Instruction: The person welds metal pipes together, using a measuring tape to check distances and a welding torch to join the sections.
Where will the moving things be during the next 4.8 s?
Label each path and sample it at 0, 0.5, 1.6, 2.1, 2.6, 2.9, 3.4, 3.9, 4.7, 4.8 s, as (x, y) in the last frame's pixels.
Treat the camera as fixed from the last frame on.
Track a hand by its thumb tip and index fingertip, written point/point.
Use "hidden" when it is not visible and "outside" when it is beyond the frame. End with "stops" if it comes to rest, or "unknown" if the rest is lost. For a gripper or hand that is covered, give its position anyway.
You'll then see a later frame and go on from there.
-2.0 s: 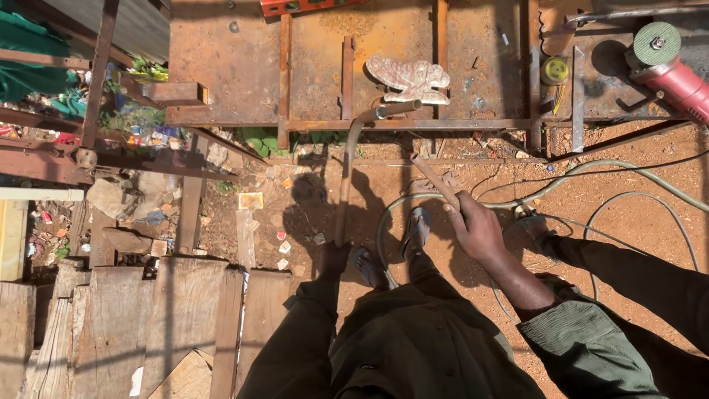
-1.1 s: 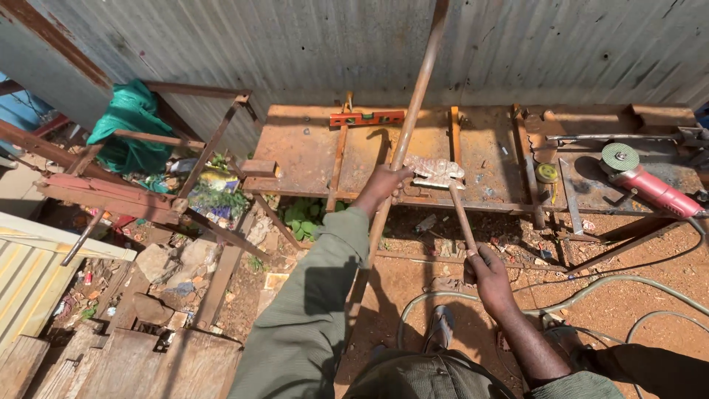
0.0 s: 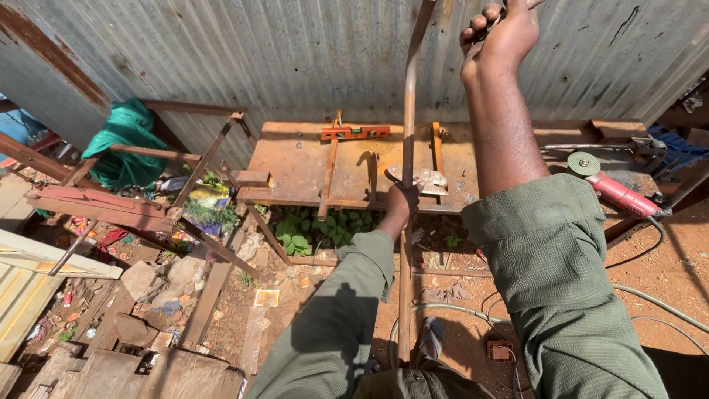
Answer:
long bent metal pipe: (408, 166) (404, 168) (434, 132) (430, 133) (480, 143) (465, 151) (473, 126) (472, 104) (450, 143) (453, 143)
chipping hammer with short rusty pipe handle: (521, 7) (475, 17) (482, 108) (480, 106) (641, 130) (579, 188) (611, 105) (611, 91) outside (511, 5)
left hand: (422, 186)/(418, 194) (420, 186)/(412, 196) (430, 85)/(429, 90) (426, 86)/(424, 93) (363, 86)/(376, 100) (384, 127)/(389, 141) (426, 132)/(423, 136) (415, 97)/(417, 107) (408, 113)/(409, 130) (408, 115)/(409, 130)
right hand: outside/(501, 3) (461, 21)/(458, 27) (452, 146)/(450, 142) (446, 148)/(447, 143) (621, 166)/(617, 168) (585, 176)/(573, 166) (627, 88)/(614, 71) (628, 73)/(613, 58) outside/(480, 7) outside

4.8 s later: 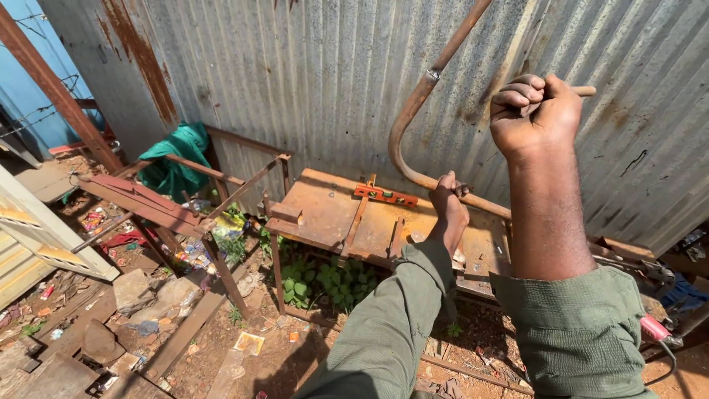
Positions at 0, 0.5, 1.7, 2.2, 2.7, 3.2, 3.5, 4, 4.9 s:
long bent metal pipe: (485, 205) (486, 201) (480, 188) (434, 198) (414, 220) (425, 223) (441, 228) (412, 243) (390, 316)
chipping hammer with short rusty pipe handle: (571, 92) (496, 44) (580, 230) (577, 237) (551, 232) (498, 267) (419, 330) (420, 308) (479, 290)
left hand: (450, 172)/(449, 185) (450, 172)/(450, 187) (440, 169)/(442, 181) (404, 148)/(402, 163) (434, 184)/(426, 192) (445, 183)/(437, 190) (472, 192)/(462, 197) (412, 253)/(407, 262) (393, 330)/(388, 337)
right hand: (540, 65)/(532, 75) (513, 53)/(505, 70) (569, 228)/(565, 238) (562, 237)/(557, 244) (524, 252)/(517, 258) (471, 288)/(481, 285) (399, 335)/(401, 338) (409, 311)/(416, 308) (593, 354)/(598, 353)

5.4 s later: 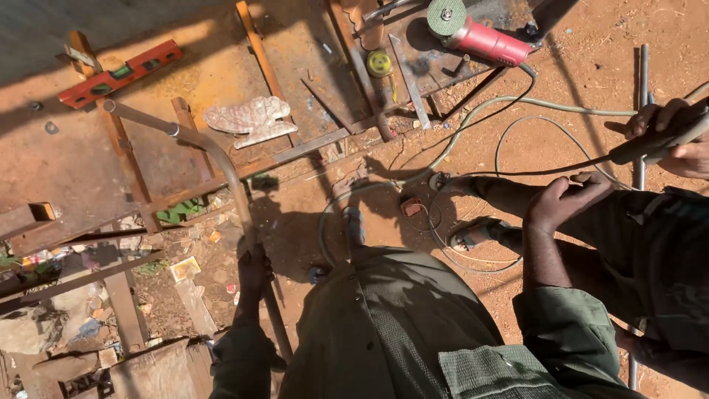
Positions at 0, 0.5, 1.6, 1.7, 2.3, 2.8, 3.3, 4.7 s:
long bent metal pipe: (246, 222) (260, 234) (255, 207) (254, 205) (252, 199) stops
red-tipped welding electrode holder: (656, 142) hidden (310, 167) (309, 167) (307, 173) (300, 167) (300, 168) (314, 168)
left hand: (259, 244)/(263, 254) (269, 241)/(275, 254) (269, 228)/(275, 242) (270, 229)/(275, 243) (269, 228)/(276, 241) (268, 229)/(272, 236) (269, 227)/(275, 242) (271, 229)/(277, 242)
right hand: (566, 184)/(591, 174) (541, 185)/(534, 179) (324, 219)/(320, 179) (322, 220)/(318, 178) (320, 222)/(318, 185) (309, 215)/(316, 175) (311, 220)/(313, 179) (325, 213)/(328, 175)

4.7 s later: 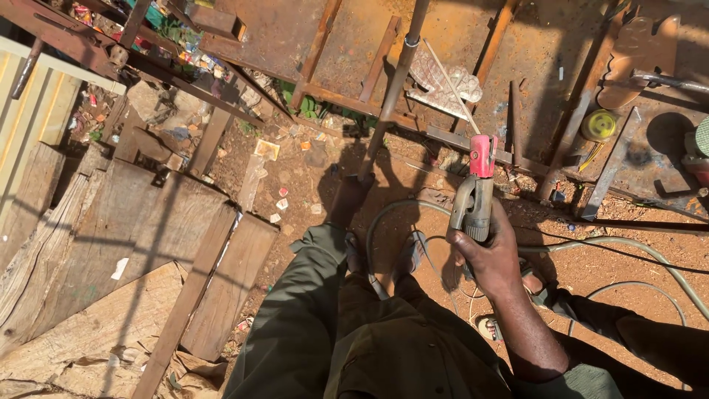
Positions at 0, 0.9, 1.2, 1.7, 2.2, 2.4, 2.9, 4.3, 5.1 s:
right hand: (451, 234)/(478, 196) (446, 234)/(471, 193) (444, 233)/(466, 194) (447, 230)/(472, 195) (436, 228)/(465, 192) (437, 229)/(463, 195) (437, 228)/(461, 199) (432, 227)/(462, 189) (436, 227)/(464, 187)

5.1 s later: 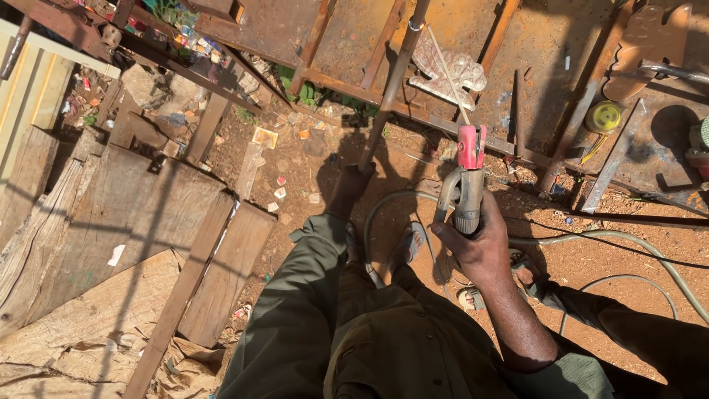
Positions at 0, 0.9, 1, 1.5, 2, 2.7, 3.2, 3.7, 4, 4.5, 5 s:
long bent metal pipe: (380, 120) (385, 113) stops
red-tipped welding electrode holder: (470, 180) (477, 201) (478, 198) (479, 172) (485, 166) (489, 163) (493, 165) (494, 164) (496, 168) (493, 162) (493, 170)
left hand: (373, 164)/(365, 178) (372, 163)/(365, 177) (372, 163)/(364, 172) (379, 169)/(373, 163) (376, 166)/(371, 166) (371, 168)/(379, 160) (373, 166)/(378, 159) (378, 165)/(373, 166) (379, 162)/(371, 163) (378, 158)/(368, 169) (378, 163)/(374, 166)
right hand: (433, 225)/(462, 185) (443, 256)/(494, 194) (444, 256)/(497, 190) (443, 233)/(503, 163) (446, 228)/(505, 159) (451, 224)/(509, 156) (456, 229)/(513, 159) (456, 226)/(514, 158) (457, 232)/(514, 160) (456, 223)/(514, 156) (456, 234)/(511, 161)

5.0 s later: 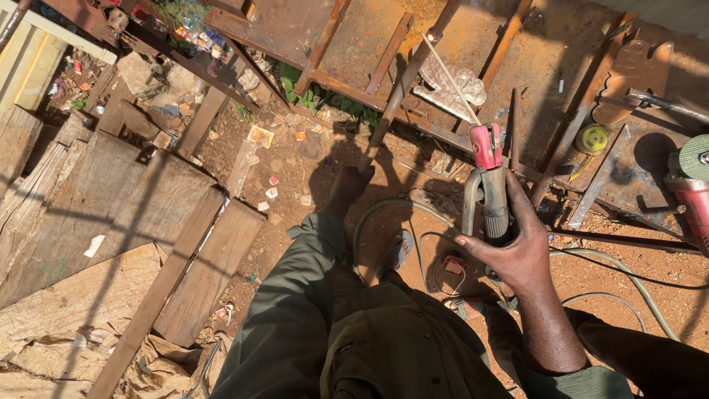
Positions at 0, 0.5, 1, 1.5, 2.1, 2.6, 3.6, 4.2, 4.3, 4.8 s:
long bent metal pipe: (385, 119) (386, 119) (387, 119) (386, 121) (386, 121) (386, 121) (389, 126) (385, 156) (379, 157) (370, 150)
red-tipped welding electrode holder: (493, 180) (493, 174) (493, 179) (495, 174) (493, 181) (494, 173) (548, 210) (623, 226) (621, 232) (632, 225)
left hand: (373, 171)/(369, 174) (372, 169)/(363, 183) (372, 168)/(364, 187) (373, 169)/(364, 187) (373, 169)/(364, 186) (373, 169)/(363, 187) (373, 171)/(366, 173) (373, 176)/(368, 171) (370, 173)/(363, 170) (359, 165)/(345, 158)
right hand: (456, 238)/(510, 173) (455, 231)/(512, 170) (457, 237)/(509, 175) (457, 229)/(512, 170) (455, 237)/(509, 175) (454, 229)/(510, 170) (517, 257)/(567, 209) (608, 284)/(637, 219) (609, 290)/(638, 222) (620, 279)/(642, 215)

